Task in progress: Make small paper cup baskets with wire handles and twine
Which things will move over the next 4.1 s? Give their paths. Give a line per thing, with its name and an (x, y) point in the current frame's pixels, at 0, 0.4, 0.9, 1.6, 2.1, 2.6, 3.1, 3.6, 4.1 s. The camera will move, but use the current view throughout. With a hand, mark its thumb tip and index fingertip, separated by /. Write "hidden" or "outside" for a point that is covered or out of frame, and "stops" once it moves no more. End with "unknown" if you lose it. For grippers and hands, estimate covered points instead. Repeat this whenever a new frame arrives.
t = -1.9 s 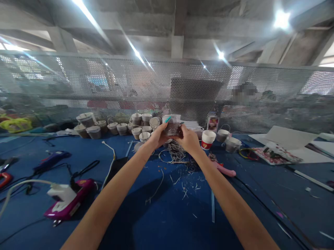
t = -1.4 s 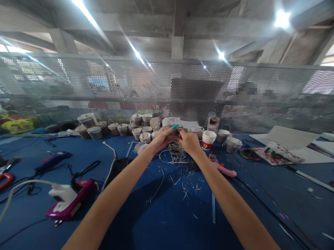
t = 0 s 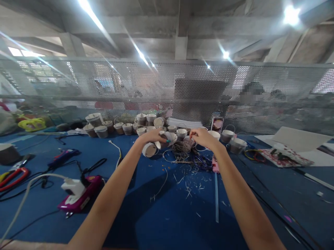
grey paper cup basket: (176, 140) (173, 141) (164, 139) (166, 140) (168, 146) (165, 146) stops
grey paper cup basket: (188, 142) (188, 142) (188, 142) (188, 142) (188, 142) (188, 142) (189, 142) (184, 128) (180, 126)
bundle of twine: (181, 150) (181, 150) (179, 145) (192, 128) (203, 121) (189, 157) stops
right hand: (194, 136)/(190, 139) (182, 150)/(178, 148) (180, 152)/(180, 138) (197, 130)/(196, 126) (210, 123)/(212, 118) (195, 155)/(188, 149) (187, 140)/(195, 140) (185, 135)/(191, 123) (184, 137)/(186, 114)

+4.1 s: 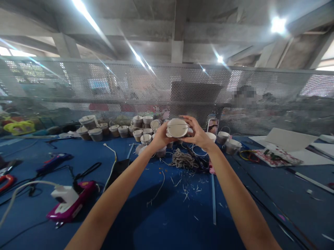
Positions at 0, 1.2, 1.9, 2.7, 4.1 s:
grey paper cup basket: (177, 128) (180, 144) (171, 155) (174, 151) (177, 160)
pink hot glue gun: (212, 169) (212, 169) (225, 155) (210, 157) (201, 166)
left hand: (179, 139)/(175, 124) (176, 153)/(178, 139) (168, 163)/(167, 153) (164, 146)/(170, 143) (170, 150)/(175, 146)
right hand: (181, 139)/(183, 117) (213, 160)/(211, 152) (217, 159)/(215, 161) (200, 166)/(202, 174) (195, 176)/(196, 178)

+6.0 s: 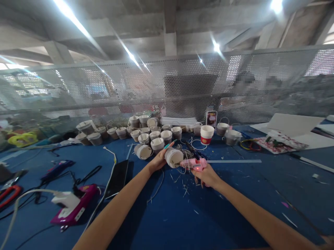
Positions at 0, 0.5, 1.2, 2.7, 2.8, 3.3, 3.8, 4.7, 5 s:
grey paper cup basket: (174, 158) (174, 157) (172, 150) (178, 154) stops
pink hot glue gun: (195, 165) (196, 164) (209, 157) (222, 165) stops
right hand: (192, 172)/(192, 173) (194, 172)/(188, 169) (209, 159)/(210, 159) (186, 162)/(186, 172) (186, 164)/(187, 174) (188, 162)/(189, 172) (187, 163)/(188, 174) (186, 164)/(191, 173) (185, 169)/(190, 167)

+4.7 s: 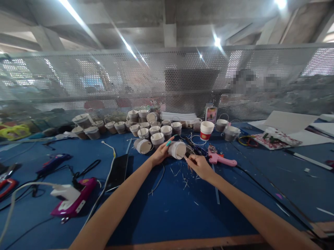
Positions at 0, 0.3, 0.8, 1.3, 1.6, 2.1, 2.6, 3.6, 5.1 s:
grey paper cup basket: (177, 150) (177, 148) (178, 140) (164, 127) (159, 123) (157, 127) (165, 124) (179, 136) (175, 138)
bundle of twine: (185, 153) (185, 153) (185, 153) (176, 153) (185, 166) (191, 167) (191, 167) (191, 167) hidden
left hand: (169, 144)/(173, 138) (169, 144)/(173, 139) (170, 142)/(171, 137) (159, 130)/(156, 125) (147, 122)/(153, 121) (147, 123)/(156, 122) (155, 123)/(160, 123) (177, 138)/(174, 134) (164, 157)/(166, 152)
right hand: (186, 159)/(191, 167) (185, 163)/(189, 162) (186, 162)/(190, 150) (179, 160)/(174, 146) (189, 166)/(183, 165) (179, 145)/(184, 139) (187, 143)/(188, 151) (187, 156)/(187, 154) (202, 125)/(206, 112)

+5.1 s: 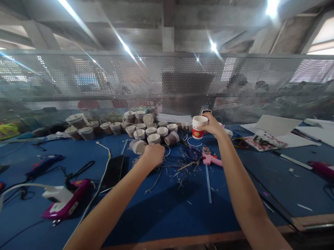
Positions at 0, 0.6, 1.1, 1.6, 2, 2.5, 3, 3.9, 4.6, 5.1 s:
bundle of twine: hidden (141, 164) (145, 164) (140, 158) (142, 162) (148, 172) (140, 162) (130, 164) stops
pink hot glue gun: (211, 160) (211, 160) (211, 160) (211, 160) (211, 160) (211, 160) (211, 160) (211, 160) (224, 166) (232, 166)
red and white paper cup: (199, 127) (202, 135) (187, 137) stops
left hand: (159, 158)/(162, 153) (174, 166)/(176, 164) (164, 148)/(163, 150) (141, 125)/(145, 127) (140, 158)/(141, 156) (159, 173)/(163, 160) (147, 161)/(148, 154) (191, 176)/(197, 168) (179, 160)/(180, 155) (176, 157)/(177, 156)
right hand: (197, 128)/(201, 115) (199, 145)/(199, 133) (174, 163)/(180, 159) (184, 132)/(186, 135) (188, 131)/(189, 133) (186, 132)/(187, 134) (200, 137)/(199, 137) (211, 155)/(210, 149) (217, 154)/(217, 150) unknown

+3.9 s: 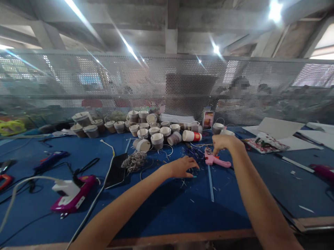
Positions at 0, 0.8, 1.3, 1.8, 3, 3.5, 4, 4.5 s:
pink hot glue gun: (215, 160) (227, 165) (236, 164) stops
blue-handled scissors: (196, 153) (196, 153) hidden hidden (218, 138) (210, 133) (201, 129) (201, 126)
left hand: (193, 175)/(200, 168) (181, 159)/(182, 154) (179, 156)/(179, 156) (167, 149)/(172, 144) (174, 146)/(173, 142) (161, 141)/(163, 141) (184, 144)/(182, 136) unknown

